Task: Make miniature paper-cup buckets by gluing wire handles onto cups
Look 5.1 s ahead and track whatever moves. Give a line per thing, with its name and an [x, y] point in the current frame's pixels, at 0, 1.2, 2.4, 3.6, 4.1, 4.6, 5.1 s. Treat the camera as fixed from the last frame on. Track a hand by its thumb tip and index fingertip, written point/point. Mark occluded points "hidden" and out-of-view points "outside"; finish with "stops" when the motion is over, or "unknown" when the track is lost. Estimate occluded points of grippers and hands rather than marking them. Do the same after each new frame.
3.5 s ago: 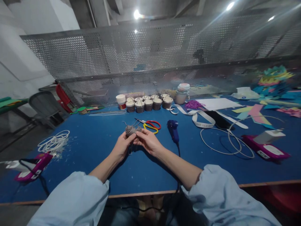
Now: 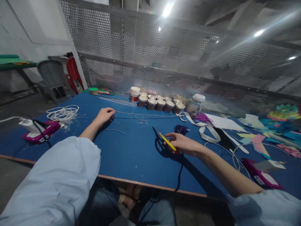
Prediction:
scissors with red and yellow handles: [166, 141] [162, 132] [166, 134] [166, 136] [167, 133] stops
long gray string: [134, 115] [127, 118] [115, 120] [136, 109] [141, 113] [142, 115] [113, 122]
left hand: [116, 113]/[116, 113] [107, 105]/[110, 106] [139, 113]/[141, 115] [136, 110]/[134, 107] [139, 115]/[139, 109] [139, 116]/[140, 111] [138, 114]/[139, 112]
right hand: [167, 147]/[163, 138] [159, 126]/[157, 133] [162, 124]/[159, 131] [162, 124]/[159, 133] [162, 121]/[160, 131] [160, 120]/[159, 128] [160, 123]/[161, 130]

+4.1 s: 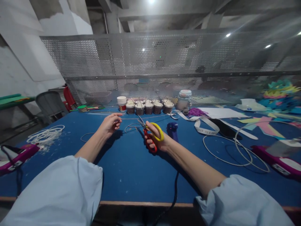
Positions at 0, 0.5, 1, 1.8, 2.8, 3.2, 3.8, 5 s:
scissors with red and yellow handles: [150, 131] [151, 132] [150, 132] [148, 134] [154, 130] [190, 112] [196, 126] [190, 140]
long gray string: [125, 119] [126, 120] [96, 133] [97, 134] [98, 135] [124, 137] stops
left hand: [121, 120]/[121, 115] [121, 122]/[122, 116] [123, 120]/[123, 118] [140, 120]/[140, 124] [135, 123]/[137, 126] [123, 124]/[121, 116] [125, 126]/[127, 124] [122, 125]/[123, 125]
right hand: [145, 121]/[146, 133] [145, 122]/[146, 130] [142, 123]/[146, 131] [145, 124]/[143, 134] [145, 122]/[148, 129] [182, 108]/[186, 103] [194, 126]/[197, 124] [188, 134]/[192, 133]

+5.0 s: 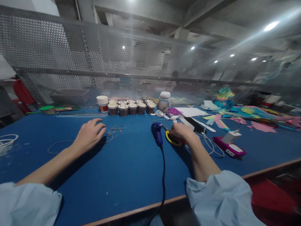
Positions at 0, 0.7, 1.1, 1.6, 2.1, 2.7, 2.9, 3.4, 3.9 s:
red and white paper cup: [102, 100] [102, 100] [102, 100] [104, 100] [105, 100] [103, 80] [122, 101] [127, 128] [132, 135]
left hand: [105, 128]/[106, 128] [103, 130]/[106, 130] [98, 110]/[101, 107] [102, 101]/[102, 102] [103, 101]/[102, 101] [101, 83]/[96, 81] [114, 102]/[111, 99] [120, 135]/[121, 132] [124, 142]/[127, 139]
right hand: [170, 132]/[173, 130] [124, 142]/[125, 140] [120, 159]/[120, 147] [120, 161]/[120, 148] [120, 161]/[120, 148] [120, 161]/[120, 149] [120, 161]/[121, 149] [141, 155]/[138, 150] [185, 117]/[187, 115]

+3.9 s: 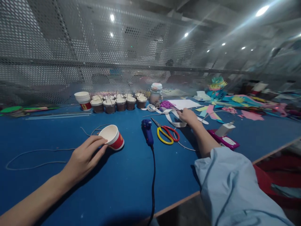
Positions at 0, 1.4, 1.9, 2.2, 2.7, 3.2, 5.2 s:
red and white paper cup: [112, 138] [111, 139] [106, 134] [108, 131] stops
black smartphone: [181, 113] [182, 112] [183, 114] [184, 112] [190, 97] [185, 105] [184, 109]
left hand: [105, 146]/[108, 142] [103, 149]/[109, 143] [101, 144]/[105, 138] [103, 140]/[106, 128] [139, 132]/[140, 122] [154, 105]/[164, 105] [136, 134]/[138, 131]
right hand: [176, 110]/[179, 108] [178, 116]/[191, 113] [186, 118]/[190, 116] [181, 116]/[191, 112] [174, 105]/[189, 99] [162, 116]/[171, 104] [180, 102]/[178, 105]

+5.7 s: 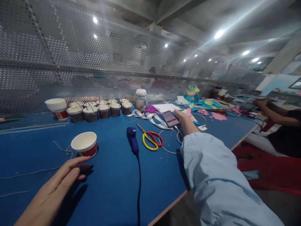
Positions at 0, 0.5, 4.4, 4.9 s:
right hand: [172, 109]/[172, 111] [167, 98]/[168, 98] [176, 110]/[177, 109] [123, 157]/[118, 151]

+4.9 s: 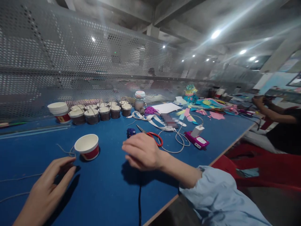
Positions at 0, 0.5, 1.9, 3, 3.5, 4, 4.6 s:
scissors with red and yellow handles: [154, 137] [139, 133] [148, 139] stops
short gray string: hidden hidden [71, 149] [77, 142] [59, 157] [64, 184] [83, 179]
red and white paper cup: [87, 147] [87, 147] [87, 145] [94, 148] [88, 152] stops
left hand: [75, 168]/[76, 161] [76, 165]/[77, 156] [66, 164]/[69, 166] [74, 144]/[77, 142] [56, 149]/[57, 156] [62, 167]/[57, 178] [82, 180]/[82, 187]
right hand: [124, 158]/[119, 152] [140, 136]/[140, 136] [81, 155]/[93, 130] [88, 158]/[100, 134] [89, 155]/[90, 136] [75, 177]/[82, 184] [87, 185]/[74, 168]

